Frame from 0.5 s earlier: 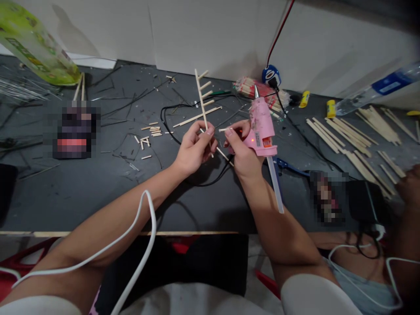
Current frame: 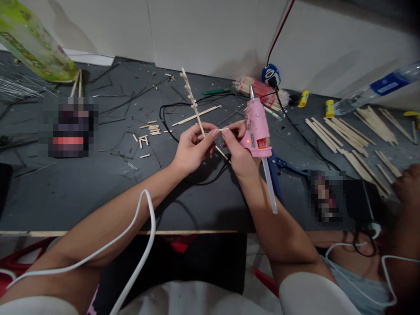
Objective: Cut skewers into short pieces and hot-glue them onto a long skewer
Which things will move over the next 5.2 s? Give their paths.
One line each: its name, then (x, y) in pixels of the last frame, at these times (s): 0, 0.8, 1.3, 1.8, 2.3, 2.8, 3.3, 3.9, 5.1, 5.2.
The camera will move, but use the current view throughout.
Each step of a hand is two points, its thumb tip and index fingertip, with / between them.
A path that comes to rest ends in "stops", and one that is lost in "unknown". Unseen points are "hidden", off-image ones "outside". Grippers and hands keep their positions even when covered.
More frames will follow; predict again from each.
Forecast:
pink hot glue gun: (257, 127) (259, 123) (258, 120) (269, 116) (263, 118) (257, 120) (252, 124) (253, 122) (268, 115) (275, 114)
long skewer with short rungs: (196, 111) (195, 115) (197, 117) (198, 117) (191, 109) (207, 111) (206, 109) (229, 122) (217, 122) (217, 121)
short skewer piece: (222, 129) (220, 132) (221, 132) (238, 123) (233, 125) (224, 128) (219, 134) (231, 158) (224, 151) (224, 149)
left hand: (224, 129)/(216, 132) (223, 129)/(214, 135) (222, 131)/(215, 137) (217, 127)/(214, 138) (221, 126)/(217, 118) (221, 129)/(221, 140) (223, 133)/(214, 143) (233, 151)/(218, 159) (223, 147)/(210, 155) (223, 146)/(210, 153)
right hand: (223, 130)/(231, 139) (223, 130)/(237, 137) (224, 131)/(242, 133) (240, 124)/(254, 127) (235, 125)/(248, 129) (227, 125)/(236, 133) (222, 133)/(230, 136) (223, 133)/(237, 135) (236, 120)/(249, 129) (243, 115)/(254, 125)

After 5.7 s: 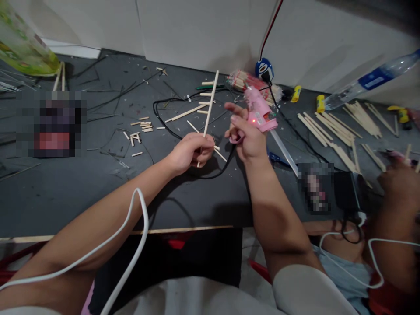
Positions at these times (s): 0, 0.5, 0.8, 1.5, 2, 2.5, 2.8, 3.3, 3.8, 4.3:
pink hot glue gun: (259, 108) (242, 117) (257, 109) (239, 118) (248, 114) (277, 113) (273, 110) (251, 114) (245, 114) (236, 119)
long skewer with short rungs: (208, 117) (223, 121) (204, 111) (215, 120) (207, 114) (175, 103) (183, 102) (187, 104) (182, 99) (158, 115)
short skewer piece: (217, 148) (223, 162) (215, 146) (220, 157) (215, 149) (196, 120) (204, 125) (207, 127) (213, 121) hidden
left hand: (216, 143)/(204, 150) (223, 157)/(209, 163) (213, 142)/(201, 149) (220, 153)/(205, 158) (213, 145)/(201, 152) (194, 116)/(187, 133) (204, 118)/(195, 139) (208, 120)/(199, 139) (212, 122)/(211, 121) (212, 119)/(210, 124)
right hand: (231, 116)/(238, 122) (210, 129)/(221, 131) (226, 116)/(242, 124) (209, 132)/(222, 132) (217, 122)/(232, 128) (252, 112)/(260, 119) (248, 107)/(255, 117) (220, 119)/(221, 122) (217, 121)/(230, 128) (209, 126)/(223, 133)

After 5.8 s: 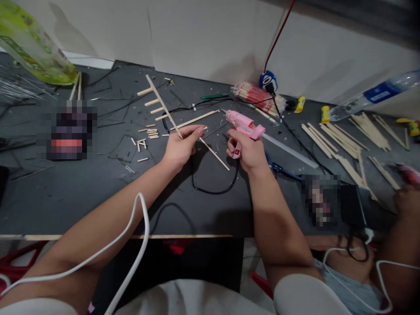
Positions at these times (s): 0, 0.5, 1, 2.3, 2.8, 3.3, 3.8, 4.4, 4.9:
pink hot glue gun: (244, 125) (243, 125) (239, 130) (238, 133) stops
long skewer with short rungs: (167, 113) (154, 109) (161, 112) (161, 113) (162, 113) stops
short skewer piece: (204, 129) (198, 120) stops
left hand: (205, 128)/(206, 128) (199, 120)/(199, 120) (200, 121)/(203, 124) (201, 120)/(204, 127) (202, 121)/(204, 128) (202, 121)/(204, 128) stops
right hand: (229, 131)/(231, 133) (226, 130)/(229, 137) (220, 136)/(224, 144) (218, 139)/(225, 148) (215, 139)/(226, 145) (215, 139)/(226, 145) (215, 141)/(223, 144) (216, 140)/(225, 144) (216, 140)/(227, 147)

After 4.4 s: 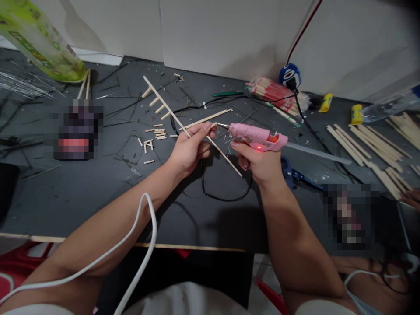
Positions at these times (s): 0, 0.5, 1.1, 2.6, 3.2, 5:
pink hot glue gun: (257, 137) (257, 137) (257, 137) (262, 136) (291, 132) (260, 142)
long skewer with short rungs: (171, 112) (173, 114) (171, 115) (165, 115) (170, 115) (187, 125)
short skewer piece: (214, 124) (212, 124) (214, 124) (216, 125) (215, 123) (229, 139)
left hand: (216, 122)/(215, 132) (214, 121)/(215, 133) (214, 123)/(216, 126) (216, 129)/(212, 126) (215, 125)/(214, 126) (232, 137)/(229, 148)
right hand: (230, 144)/(239, 148) (230, 143)/(241, 151) (231, 142)/(241, 149) (234, 140)/(243, 147) (257, 132)/(263, 150) (226, 142)/(230, 137)

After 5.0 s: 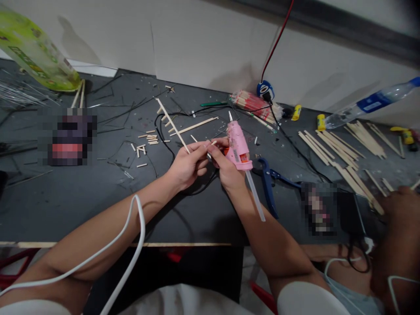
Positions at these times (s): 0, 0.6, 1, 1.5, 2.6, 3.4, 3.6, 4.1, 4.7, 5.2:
pink hot glue gun: (238, 145) (246, 140) (250, 138) (245, 140) stops
long skewer with short rungs: (177, 131) (193, 117) (200, 119) (206, 124) (211, 126) stops
short skewer piece: (213, 144) (224, 139) (221, 136) (215, 137) (215, 140) stops
left hand: (214, 141)/(213, 151) (202, 135)/(201, 147) (208, 137)/(203, 144) (209, 139)/(205, 151) (211, 142)/(208, 156) stops
right hand: (210, 145)/(214, 142) (220, 139)/(222, 140) (224, 137)/(224, 134) (220, 137)/(219, 141) (220, 141)/(218, 138) (220, 140)/(217, 140) (219, 140)/(217, 141) (218, 142)/(218, 139) stops

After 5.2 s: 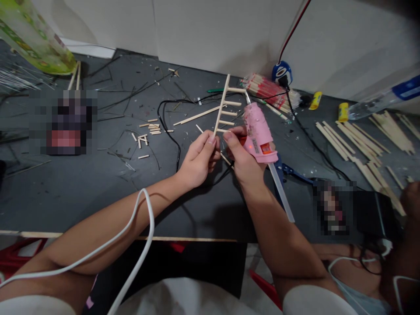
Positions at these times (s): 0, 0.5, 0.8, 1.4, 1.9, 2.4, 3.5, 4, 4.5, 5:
pink hot glue gun: (259, 133) (261, 130) (267, 127) (256, 128) (257, 134) (260, 134) (256, 134) (255, 136) (260, 133) (264, 131)
long skewer with short rungs: (220, 112) (219, 112) (213, 111) (210, 109) (224, 113) (226, 113) (223, 113) (222, 114) stops
short skewer piece: (222, 130) (222, 131) (212, 127) (208, 126) (226, 133) (227, 133) (225, 132) (224, 133) (221, 131) (216, 134)
left hand: (221, 133)/(215, 149) (220, 132)/(215, 148) (215, 128)/(213, 143) (208, 120)/(210, 148) (222, 135)/(219, 152) (223, 138)/(221, 153) (224, 136)/(219, 153) (226, 135)/(219, 153) (219, 134)/(217, 152) (215, 132)/(208, 156)
right hand: (226, 133)/(226, 131) (227, 134)/(230, 130) (236, 128)/(235, 132) (234, 129)/(238, 133) (221, 138)/(229, 132) (227, 135)/(229, 133) (224, 133)/(226, 134) (224, 133)/(223, 138) (225, 135)/(231, 130) (233, 130)/(237, 136)

